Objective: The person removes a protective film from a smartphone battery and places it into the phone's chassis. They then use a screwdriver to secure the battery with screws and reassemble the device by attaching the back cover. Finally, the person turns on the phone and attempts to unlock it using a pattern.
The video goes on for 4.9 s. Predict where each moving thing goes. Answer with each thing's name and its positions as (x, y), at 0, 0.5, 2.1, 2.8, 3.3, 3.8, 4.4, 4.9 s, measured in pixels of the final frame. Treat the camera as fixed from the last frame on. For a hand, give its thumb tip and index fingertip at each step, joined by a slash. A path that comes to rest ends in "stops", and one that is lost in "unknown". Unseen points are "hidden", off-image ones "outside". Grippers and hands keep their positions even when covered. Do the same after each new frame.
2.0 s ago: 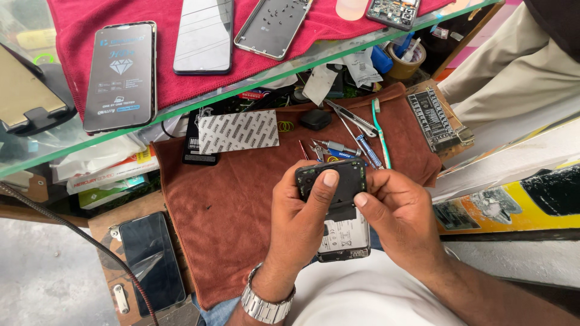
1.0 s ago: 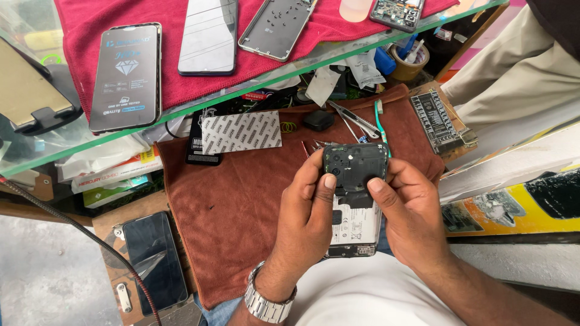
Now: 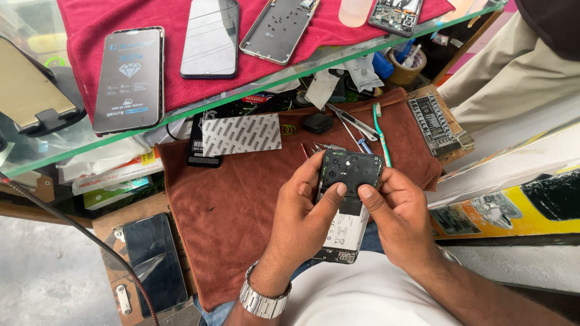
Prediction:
opened smartphone with exposed battery: (345, 206) (330, 189) (270, 197) stops
phone back cover: (279, 25) (279, 25) (279, 25) (282, 32) (284, 37) (289, 34) (284, 86) (218, 171)
silver precision screwdriver: (342, 149) (342, 149) (380, 167) (362, 164) (367, 162) (368, 159) (373, 154) (268, 171)
left hand: (344, 187)/(344, 157) (338, 213)/(319, 153) (301, 47)/outside (287, 53)/(266, 58) (289, 73)/(254, 29) (289, 80)/(249, 21) (279, 142)/(237, 81) (227, 223)/(183, 183)
right hand: (365, 188)/(357, 180) (341, 189)/(334, 175) (354, 173)/(360, 159) (343, 166)/(363, 142) (344, 166)/(364, 143) (344, 167)/(363, 143) (353, 160)/(374, 131) (285, 198)/(268, 158)

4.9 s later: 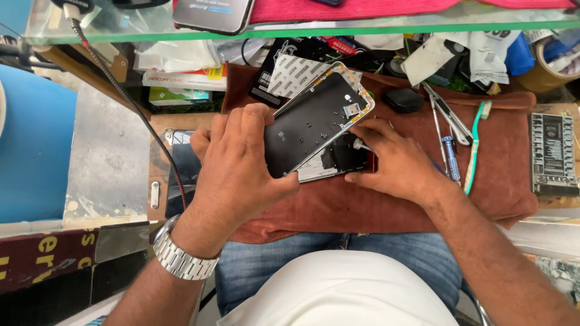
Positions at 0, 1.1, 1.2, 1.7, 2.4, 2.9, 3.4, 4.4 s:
phone back cover: (313, 120) (287, 134) (286, 134) (297, 140) stops
silver precision screwdriver: (362, 145) (417, 171) (433, 168) (423, 162) (416, 172) (416, 172) (409, 169) (376, 159)
left hand: (292, 176)/(273, 117) (277, 131)/(280, 130) (280, 128)/(284, 130) (352, 145)/(345, 142) (370, 167)/(372, 164) (372, 167)/(374, 164) (371, 168)/(373, 165) (356, 171)/(353, 154)
right hand: (351, 179)/(354, 130) (429, 154)/(405, 166) (457, 151)/(424, 162) (411, 168)/(456, 136) (407, 175)/(435, 169) (408, 178)/(434, 168) (401, 174)/(426, 156) (377, 165)/(378, 141)

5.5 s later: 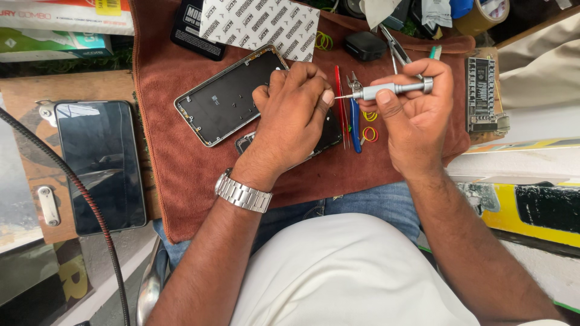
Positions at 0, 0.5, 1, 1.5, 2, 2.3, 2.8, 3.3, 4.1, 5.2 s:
silver precision screwdriver: (386, 91) (386, 95) (373, 103) (364, 107) (354, 106) (344, 106) (328, 106) (318, 102) (325, 104) (341, 94)
left hand: (330, 97)/(330, 99) (337, 115)/(332, 106) (326, 120)/(327, 112) (324, 124)/(324, 113) (317, 134)/(314, 113) (316, 133)/(314, 111) (205, 80)/(204, 80) (217, 88)/(217, 88) (223, 88)/(227, 90) (297, 107)/(298, 108)
right hand: (382, 92)/(407, 74) (374, 99)/(402, 79) (363, 109)/(385, 84) (356, 115)/(374, 89) (347, 112)/(360, 91) (343, 111)/(343, 90) (337, 93)/(329, 82) (326, 101)/(317, 75) (327, 97)/(326, 81) (343, 84)/(342, 72)

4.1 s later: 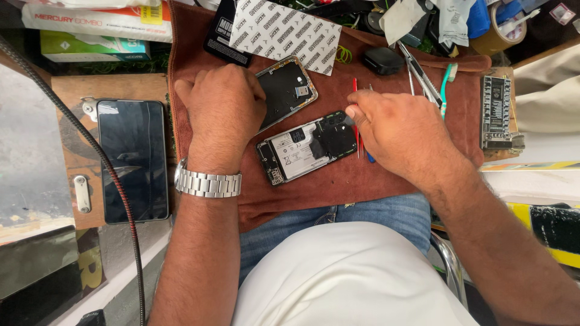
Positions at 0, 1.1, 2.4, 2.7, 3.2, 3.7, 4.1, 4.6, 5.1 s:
silver precision screwdriver: (350, 120) (366, 110) hidden hidden (330, 125) hidden hidden hidden (367, 121)
left hand: (252, 97)/(256, 99) (322, 120)/(323, 121) (287, 101)/(291, 98) (256, 105)/(259, 106) (264, 106)/(264, 102) (261, 101)/(258, 88) (296, 100)/(286, 105) (314, 129)/(317, 125) (323, 126)/(325, 128)
right hand: (352, 113)/(352, 97) (369, 101)/(368, 90) (338, 119)/(336, 97) (340, 121)/(340, 103) (333, 124)/(333, 105) (342, 123)/(331, 96) (332, 119)/(330, 98) (330, 123)/(323, 103) (373, 115)/(371, 99)

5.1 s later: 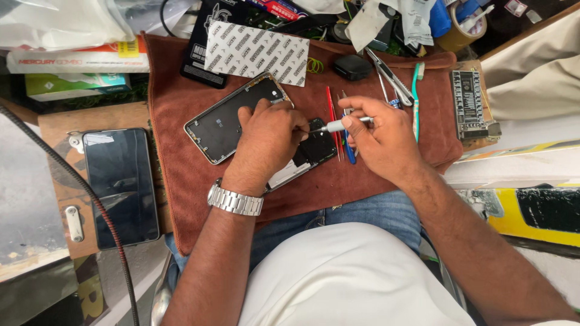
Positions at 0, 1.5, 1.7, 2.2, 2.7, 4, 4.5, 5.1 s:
silver precision screwdriver: (341, 125) (349, 152) (345, 150) (347, 151) (344, 147) hidden hidden (347, 139)
left hand: (301, 135)/(304, 136) (326, 156)/(336, 150) (322, 157)/(330, 150) (231, 118)/(231, 116) (246, 121)/(251, 121) (301, 132)/(304, 133) (311, 151)/(305, 146) (314, 152)/(310, 147)
right hand: (344, 119)/(341, 104) (366, 159)/(345, 145) (350, 152)/(346, 134) (353, 147)/(344, 121) (349, 150)/(343, 123) (342, 148)/(341, 125) (342, 150)/(337, 127) (351, 134)/(349, 117)

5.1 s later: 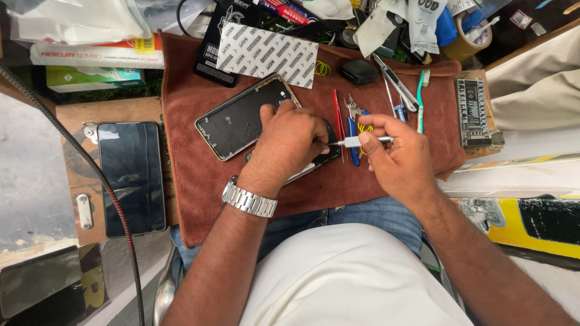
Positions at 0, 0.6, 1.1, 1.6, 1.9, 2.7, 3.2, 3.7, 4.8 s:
silver precision screwdriver: (357, 141) (360, 141) (355, 145) (345, 154) (337, 159) (328, 162) (329, 159) (321, 161) (323, 160)
left hand: (324, 153)/(321, 148) (326, 156)/(321, 149) (326, 158)/(325, 157) (313, 168)/(322, 164) (310, 165)/(321, 164) (309, 161)/(317, 156) (239, 120)/(241, 118) (250, 122)/(254, 123) (257, 122)/(251, 118)
right hand: (362, 137)/(360, 120) (364, 141)/(360, 124) (360, 150)/(353, 135) (350, 157)/(344, 144) (345, 163)/(335, 154) (338, 165)/(328, 155) (334, 165)/(327, 137) (328, 163)/(323, 140) (326, 161)/(321, 142)

